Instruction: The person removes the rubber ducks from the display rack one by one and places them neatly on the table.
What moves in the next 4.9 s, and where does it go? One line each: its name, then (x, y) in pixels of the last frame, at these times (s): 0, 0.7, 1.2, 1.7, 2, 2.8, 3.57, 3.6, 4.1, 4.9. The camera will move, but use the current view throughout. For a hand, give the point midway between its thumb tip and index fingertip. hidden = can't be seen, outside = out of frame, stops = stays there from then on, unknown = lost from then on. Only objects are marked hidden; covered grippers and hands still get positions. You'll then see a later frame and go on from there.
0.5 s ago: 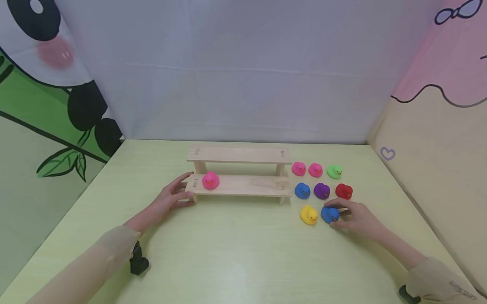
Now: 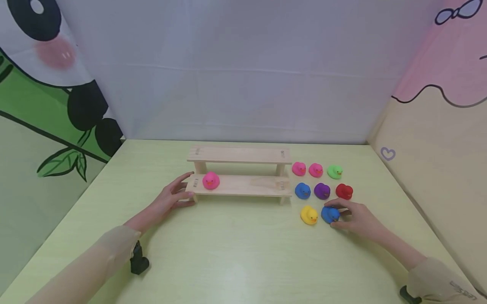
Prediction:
right hand: (320, 214) (319, 213) (317, 206) (293, 192) (270, 187) (218, 178) (201, 179) stops

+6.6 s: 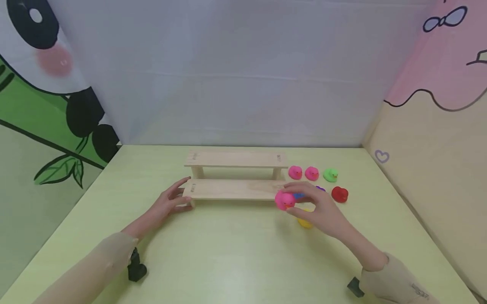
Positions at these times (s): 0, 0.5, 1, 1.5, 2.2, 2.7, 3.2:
pink rubber duck: (285, 200) (318, 199) (340, 203) (345, 209) (348, 216) stops
right hand: (278, 200) (311, 199) (332, 203) (336, 209) (342, 217) stops

